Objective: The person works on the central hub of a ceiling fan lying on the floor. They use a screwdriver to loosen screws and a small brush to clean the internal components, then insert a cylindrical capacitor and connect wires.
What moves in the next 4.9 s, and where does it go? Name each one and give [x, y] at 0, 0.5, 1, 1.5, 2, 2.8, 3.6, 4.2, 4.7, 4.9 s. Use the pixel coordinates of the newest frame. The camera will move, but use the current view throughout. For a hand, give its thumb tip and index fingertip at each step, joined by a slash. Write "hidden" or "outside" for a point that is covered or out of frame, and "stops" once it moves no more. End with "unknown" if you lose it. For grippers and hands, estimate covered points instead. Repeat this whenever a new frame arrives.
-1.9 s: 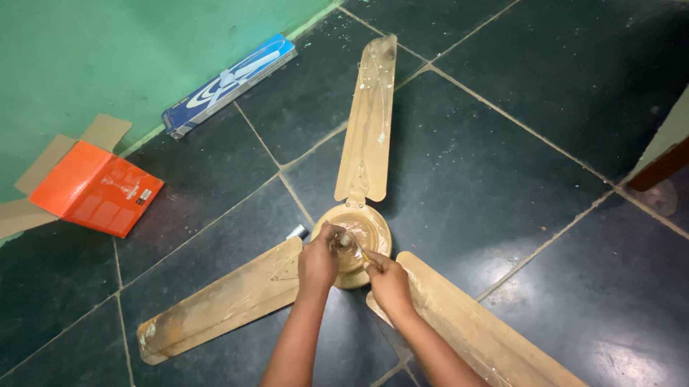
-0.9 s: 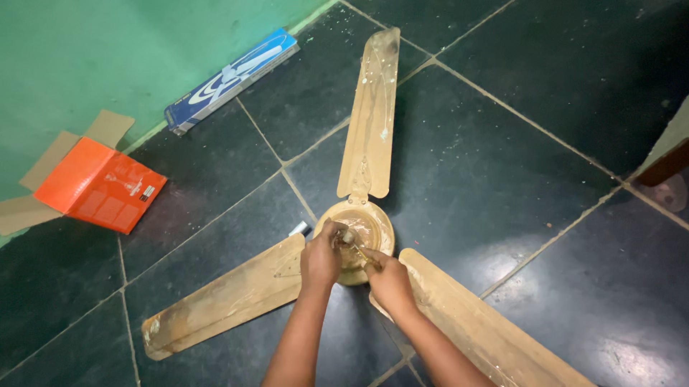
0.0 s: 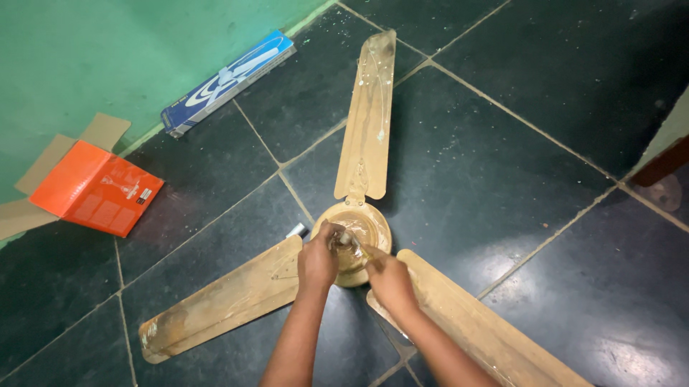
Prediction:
tan three-blade ceiling fan: [352, 244] [351, 244] [336, 240] [344, 257] stops
small yellow screwdriver: [364, 250] [374, 274] [377, 268] [367, 265] [334, 284] [151, 309] [184, 254] [268, 301] [269, 258] [256, 225]
left hand: [330, 247]/[339, 229] [329, 239]/[338, 226] [354, 250]/[331, 218] [350, 254]/[352, 240] [285, 278]/[302, 271] [203, 322]/[227, 311] [268, 290]/[285, 283] [285, 331]/[245, 295] [276, 316]/[258, 299] [277, 315]/[219, 306]
right hand: [368, 261]/[364, 242] [379, 284]/[372, 267] [381, 282]/[378, 261] [375, 291]/[365, 259] [362, 303]/[351, 273] [92, 295]/[131, 274] [155, 230]/[189, 216] [270, 284]/[281, 270] [248, 244]/[275, 226] [249, 217]/[258, 198]

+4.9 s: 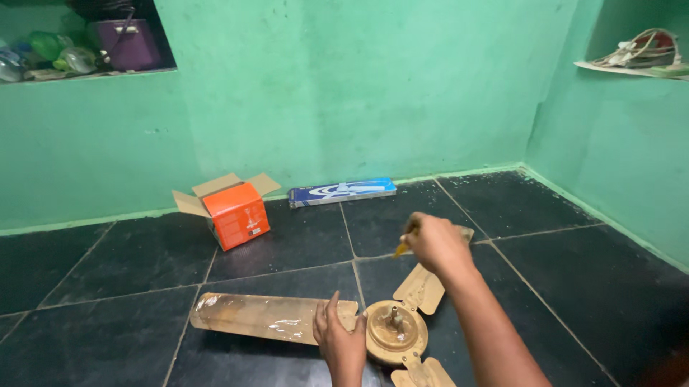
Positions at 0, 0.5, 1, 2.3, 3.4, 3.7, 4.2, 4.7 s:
tan three-blade ceiling fan: [394, 330] [394, 330] [394, 330] [394, 330] [406, 317] stops
small yellow screwdriver: [404, 246] [386, 279] [385, 273] [412, 271] [426, 301] [434, 311] [427, 309] [426, 304]
left hand: [364, 316]/[335, 292] [384, 299]/[379, 292] [382, 299]/[377, 291] [399, 322]/[375, 302] [401, 308]/[409, 290] [402, 309]/[401, 293] [407, 308]/[403, 292] [397, 298]/[398, 292]
right hand: [406, 240]/[409, 236] [386, 264]/[390, 261] [391, 269]/[381, 253] [419, 267]/[416, 259] [433, 302]/[439, 296] [439, 314]/[448, 309] [434, 312]/[445, 311] [440, 302]/[440, 300]

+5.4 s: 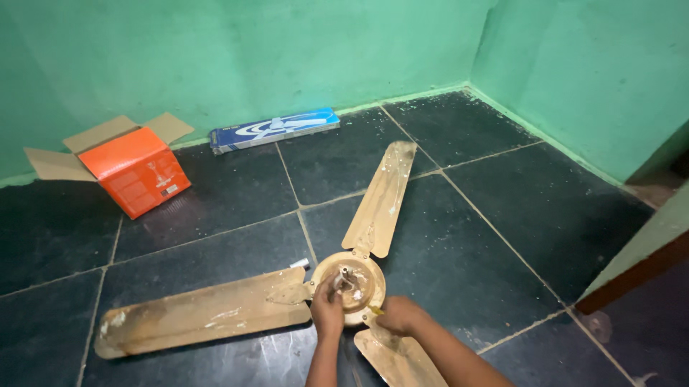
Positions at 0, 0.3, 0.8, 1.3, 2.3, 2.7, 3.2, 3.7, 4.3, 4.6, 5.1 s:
small yellow screwdriver: [376, 310] [373, 294] [366, 295] [363, 293] [372, 286] [369, 290] [371, 288] [379, 286] [367, 255] [380, 231] [383, 284]
left hand: [338, 294]/[335, 272] [340, 291]/[335, 274] [348, 293]/[341, 278] [347, 296]/[338, 280] [349, 294]/[339, 278] [351, 303]/[340, 276] [364, 298]/[354, 279] [386, 313]/[378, 283] [384, 298]/[372, 281] [363, 271]/[359, 266] [348, 271]/[347, 266]
right hand: [381, 319]/[383, 317] [376, 306]/[383, 301] [366, 303]/[375, 300] [366, 301]/[370, 299] [372, 292]/[378, 291] [376, 295]/[372, 283] [379, 296]/[379, 283] [380, 291]/[384, 282] [382, 274]/[378, 258] [396, 240]/[389, 233] [386, 290]/[384, 279]

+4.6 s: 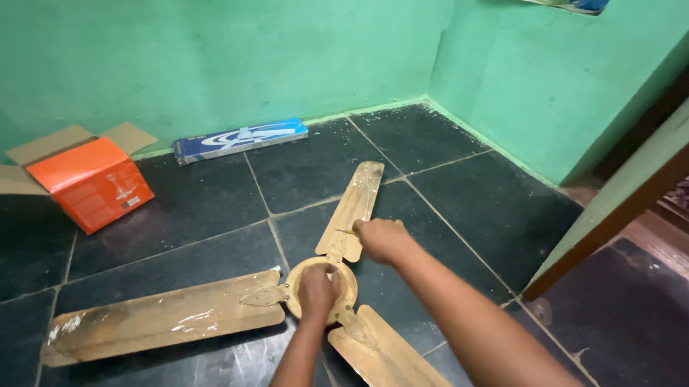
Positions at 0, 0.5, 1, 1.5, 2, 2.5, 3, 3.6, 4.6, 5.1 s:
tan three-blade ceiling fan: [322, 290] [323, 287] [320, 279] [321, 282] [321, 282] [321, 281] [322, 281] [323, 281] [323, 280] [318, 276]
small yellow screwdriver: [351, 232] [356, 285] [336, 289] [336, 287] [336, 287] [335, 286] [334, 285] [330, 286] [338, 280] [349, 253]
left hand: [336, 272]/[332, 268] [321, 274]/[321, 269] [319, 269]/[311, 267] [315, 276]/[309, 271] [314, 277]/[310, 272] [315, 275]/[311, 270] [316, 276]/[313, 269] [318, 272]/[316, 267] [320, 273]/[317, 268] [301, 273]/[296, 268]
right hand: [366, 240]/[359, 234] [358, 291]/[357, 280] [337, 299]/[333, 279] [338, 295]/[334, 278] [336, 294]/[334, 277] [337, 294]/[334, 279] [335, 291]/[333, 277] [331, 290]/[332, 279] [335, 280]/[337, 275] [351, 264]/[352, 253]

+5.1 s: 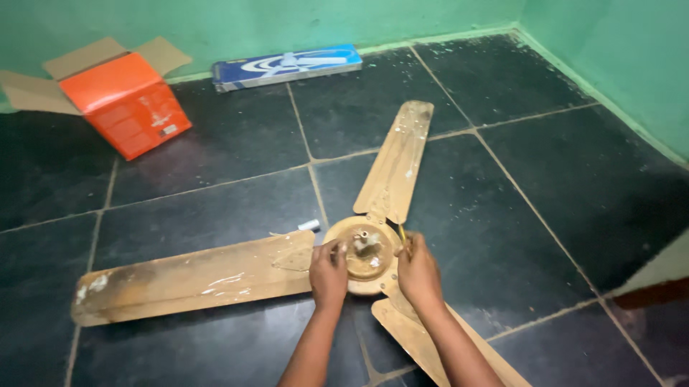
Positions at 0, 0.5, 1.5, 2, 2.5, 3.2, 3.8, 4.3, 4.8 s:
small yellow screwdriver: [403, 234] [359, 223] [363, 231] [364, 232] [360, 234] [366, 238] [394, 222] [447, 219] [444, 245]
white cylindrical capacitor with wires: [309, 226] [309, 226] [309, 226] [309, 226] [319, 227] [319, 205] [348, 217] [413, 223] [423, 233]
left hand: [343, 248]/[338, 241] [314, 268]/[292, 238] [279, 240]/[267, 232] [305, 223]/[301, 211] [309, 226]/[311, 217] [323, 218]/[313, 208] [351, 231]/[342, 215] [355, 236]/[345, 210] [375, 256]/[367, 229]
right hand: [404, 249]/[406, 235] [359, 241]/[365, 228] [363, 239]/[369, 232] [364, 241]/[372, 235] [360, 245]/[368, 235] [366, 247]/[372, 240] [385, 232]/[381, 227] [426, 222]/[423, 228] [434, 235]/[427, 238]

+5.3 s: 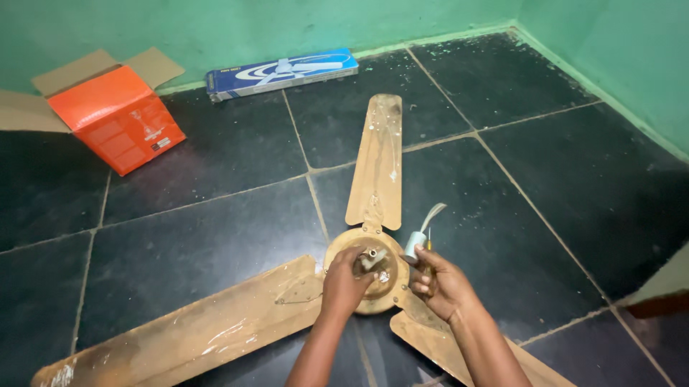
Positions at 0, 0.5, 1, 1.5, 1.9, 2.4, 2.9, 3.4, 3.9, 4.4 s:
small yellow screwdriver: [428, 246] [441, 279] [443, 294] [418, 273] [419, 280] [449, 276] [433, 272] [419, 262] [409, 257] [404, 259]
white cylindrical capacitor with wires: [415, 245] [422, 280] [425, 295] [404, 279] [394, 276] [424, 268] [408, 265] [398, 261] [393, 255] [389, 254]
left hand: [374, 276]/[363, 247] [380, 273]/[370, 245] [376, 271]/[368, 246] [374, 274]/[368, 246] [377, 264]/[355, 234] [378, 260]/[377, 244] [381, 264]/[378, 254] [377, 266]/[376, 254] [373, 261]/[384, 253] [367, 267]/[383, 254]
right hand: [420, 248]/[415, 254] [420, 281]/[432, 290] [421, 299]/[439, 301] [399, 283]/[415, 288] [398, 281]/[404, 284] [428, 275]/[433, 282] [414, 271]/[415, 277] [406, 262]/[404, 271] [401, 261]/[395, 264] [393, 261]/[390, 263]

